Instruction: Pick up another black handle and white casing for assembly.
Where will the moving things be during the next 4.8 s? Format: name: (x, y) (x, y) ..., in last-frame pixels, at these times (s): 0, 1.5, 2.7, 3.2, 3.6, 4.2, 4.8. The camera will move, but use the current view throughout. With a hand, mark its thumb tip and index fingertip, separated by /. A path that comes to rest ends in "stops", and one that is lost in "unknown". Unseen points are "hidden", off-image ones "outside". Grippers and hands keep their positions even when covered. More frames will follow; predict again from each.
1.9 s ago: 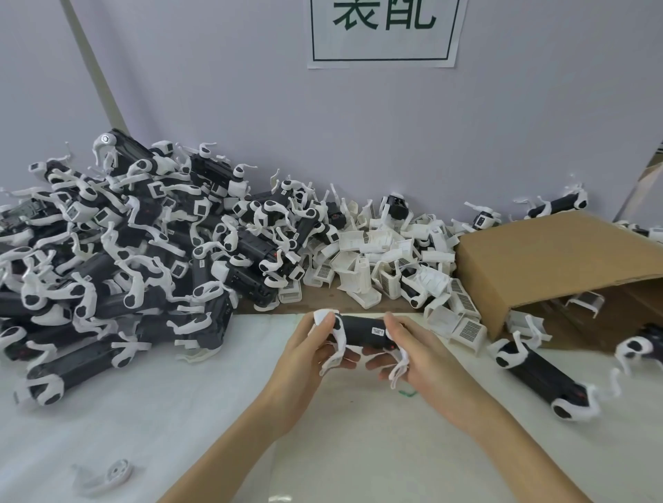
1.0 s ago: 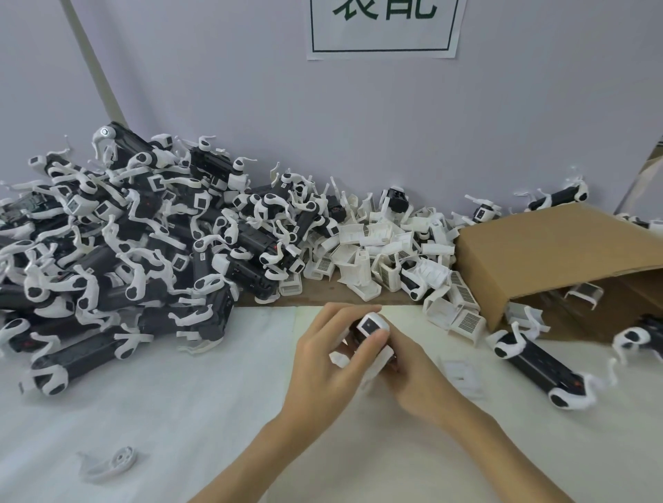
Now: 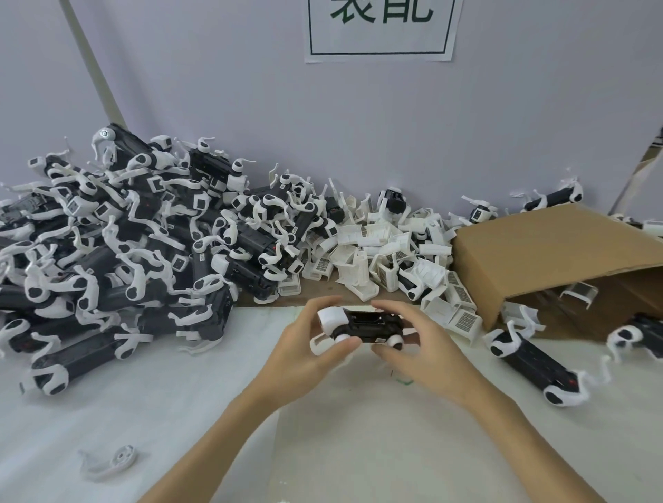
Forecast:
black toy body with white legs: (365, 325) (358, 318) (376, 329) (349, 324) (308, 351) (339, 336) (339, 337)
white casing with grid panel: (439, 312) (439, 312) (439, 312) (439, 312) (439, 312) (417, 323) (397, 333)
left hand: (355, 339)/(343, 301) (339, 314)/(331, 296) (339, 307)/(365, 296) (333, 319)/(334, 302) (249, 292)/(282, 328) (323, 311)/(320, 324) (321, 313)/(324, 333)
right hand: (374, 346)/(372, 302) (390, 303)/(383, 300) (403, 308)/(371, 318) (359, 350)/(363, 306) (327, 385)/(330, 325) (419, 324)/(410, 311) (424, 330)/(392, 299)

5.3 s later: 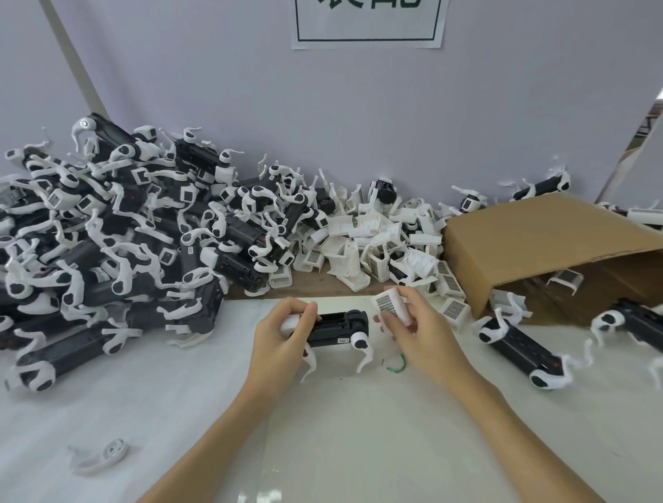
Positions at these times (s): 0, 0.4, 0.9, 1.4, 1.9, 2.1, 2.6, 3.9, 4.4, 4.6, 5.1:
black toy body with white legs: (330, 328) (332, 328) (331, 331) (343, 335) (344, 338) (344, 341) (347, 329) (347, 333) (355, 328) (352, 329) (349, 332)
white casing with grid panel: (393, 308) (389, 308) (397, 303) (343, 329) (347, 333) (346, 335) (350, 330) (353, 335) (358, 325) (351, 322) (349, 324)
left hand: (313, 305)/(316, 323) (313, 306)/(316, 325) (288, 295)/(318, 322) (316, 310)/(329, 314) (329, 317)/(333, 319) (330, 319)/(335, 319) (341, 326)/(332, 297) (344, 332)/(345, 312) (355, 344)/(348, 304) (353, 342)/(349, 312) (345, 337)/(346, 313)
right hand: (385, 312)/(385, 296) (392, 310)/(379, 296) (378, 300)/(379, 273) (329, 344)/(338, 319) (337, 345)/(346, 336) (351, 321)/(377, 349) (350, 337)/(351, 314) (347, 339)/(348, 314) (371, 303)/(361, 320) (367, 312)/(355, 304) (352, 341)/(348, 315)

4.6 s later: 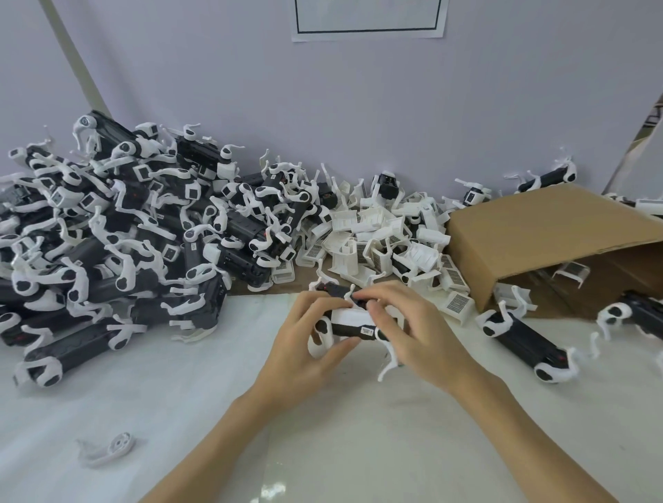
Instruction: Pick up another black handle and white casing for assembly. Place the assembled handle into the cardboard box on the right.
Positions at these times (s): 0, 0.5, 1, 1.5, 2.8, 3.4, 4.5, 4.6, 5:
black toy body with white legs: (354, 324) (352, 326) (349, 308) (361, 320) (353, 313) (618, 170) hidden hidden hidden
white casing with grid panel: (353, 316) (351, 318) (359, 304) (372, 318) (358, 308) hidden hidden hidden hidden
left hand: (356, 337)/(351, 306) (347, 331)/(348, 308) (346, 314)/(338, 302) (351, 327)/(350, 300) (315, 289)/(330, 290) (315, 303)/(328, 307) (325, 301)/(305, 286) (319, 298)/(307, 280) (316, 298)/(306, 278)
right hand: (369, 306)/(357, 298) (355, 336)/(350, 309) (355, 335)/(353, 295) (350, 338)/(349, 307) (370, 305)/(354, 308) (512, 236)/(461, 236) (386, 299)/(382, 292) (383, 298)/(379, 290) (377, 292)/(372, 286)

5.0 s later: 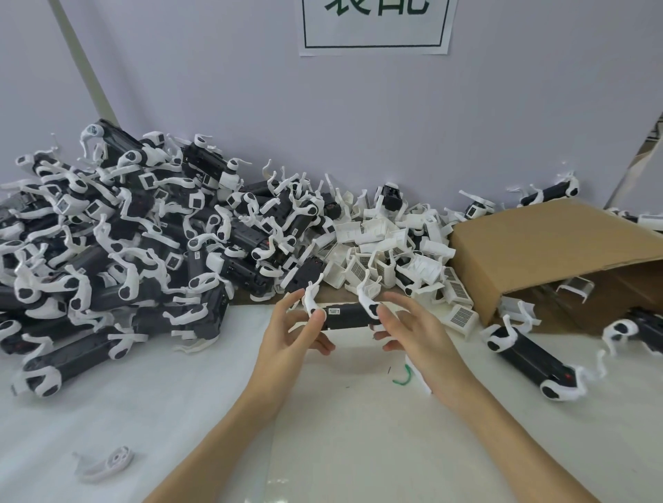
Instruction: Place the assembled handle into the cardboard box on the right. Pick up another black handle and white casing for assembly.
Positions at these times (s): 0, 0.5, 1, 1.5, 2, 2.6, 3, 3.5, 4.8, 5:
black toy body with white legs: (346, 315) (356, 313) (350, 336) (363, 327) (357, 318) (356, 324) (364, 320) (356, 321) stops
left hand: (320, 311)/(310, 289) (336, 325)/(328, 289) (305, 293)/(330, 319) (356, 343)/(349, 307) (334, 318)/(335, 295) (355, 338)/(357, 311) (368, 328)/(367, 307) (356, 314)/(335, 306) (336, 308)/(356, 318) (325, 300)/(341, 303)
right hand: (381, 306)/(376, 298) (379, 321)/(381, 284) (390, 303)/(367, 302) (378, 314)/(370, 300) (378, 303)/(370, 303) (371, 307)/(337, 322) (390, 306)/(368, 314) (376, 306)/(379, 304) (390, 316)/(367, 316) (382, 313)/(380, 305)

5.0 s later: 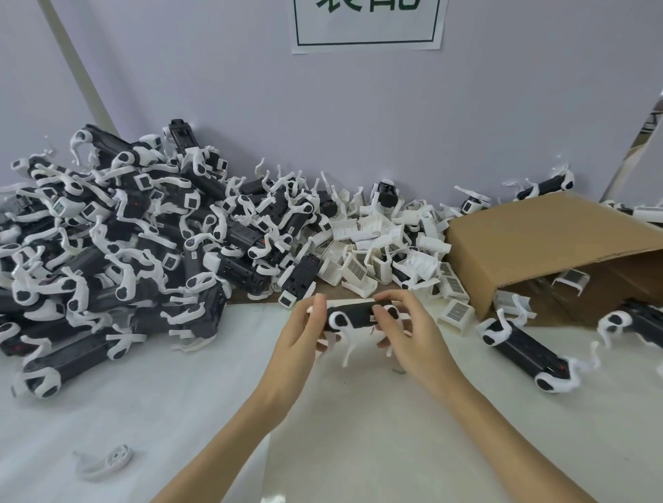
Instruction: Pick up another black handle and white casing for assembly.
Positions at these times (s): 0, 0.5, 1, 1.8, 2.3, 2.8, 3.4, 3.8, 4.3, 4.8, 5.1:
black toy body with white legs: (352, 315) (330, 330) (329, 329) (337, 336) (350, 338) (354, 340) (355, 341) (360, 340) (356, 340) (358, 341) (355, 346)
white casing with grid panel: (358, 278) (358, 278) (349, 273) (393, 316) (387, 320) (364, 325) (363, 328) (364, 333) (356, 336) (363, 347) (358, 351)
left hand: (320, 297)/(337, 299) (309, 312)/(306, 313) (312, 311)/(305, 316) (322, 318)/(314, 319) (350, 336)/(331, 314) (365, 356)/(339, 317) (365, 354)/(340, 317) (351, 339)/(339, 316) (340, 318)/(339, 325) (350, 333)/(348, 308) (348, 347)/(350, 314)
right hand: (377, 309)/(376, 301) (373, 303)/(368, 286) (349, 273)/(348, 266) (401, 289)/(386, 289) (400, 294)/(398, 291) (377, 324)/(374, 309) (372, 340)/(370, 315) (368, 353)/(372, 323) (361, 351)/(366, 321) (359, 359)/(359, 337) (353, 365)/(356, 338)

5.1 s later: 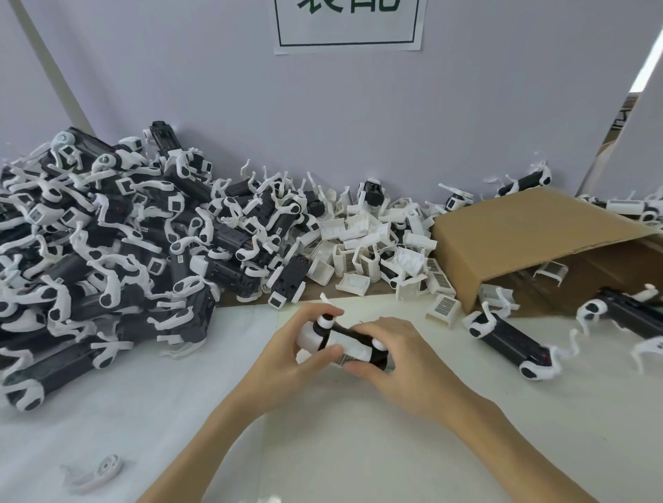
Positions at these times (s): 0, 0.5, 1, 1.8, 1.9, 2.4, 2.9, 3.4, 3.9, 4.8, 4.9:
black toy body with white legs: (346, 343) (347, 346) (344, 330) (347, 338) (347, 338) (350, 335) (353, 327) (347, 335) (351, 331) (348, 322) (348, 322)
white casing with grid panel: (349, 347) (351, 355) (340, 325) (347, 330) (347, 329) (353, 326) (363, 320) (357, 336) (353, 335) (356, 318) (356, 317)
left hand: (339, 344)/(340, 311) (341, 343)/(340, 321) (336, 330)/(332, 298) (346, 346)/(343, 321) (346, 346)/(343, 321) (355, 344)/(343, 302) (365, 343)/(351, 302) (341, 329)/(335, 303) (342, 338)/(333, 303) (342, 332)/(332, 312) (343, 331)/(330, 315)
right hand: (344, 362)/(346, 335) (354, 349)/(352, 338) (358, 344)/(358, 311) (355, 350)/(355, 327) (355, 349)/(355, 326) (355, 347)/(355, 319) (356, 346)/(352, 304) (352, 355)/(363, 320) (368, 344)/(365, 321) (362, 340)/(356, 297) (364, 336)/(357, 296)

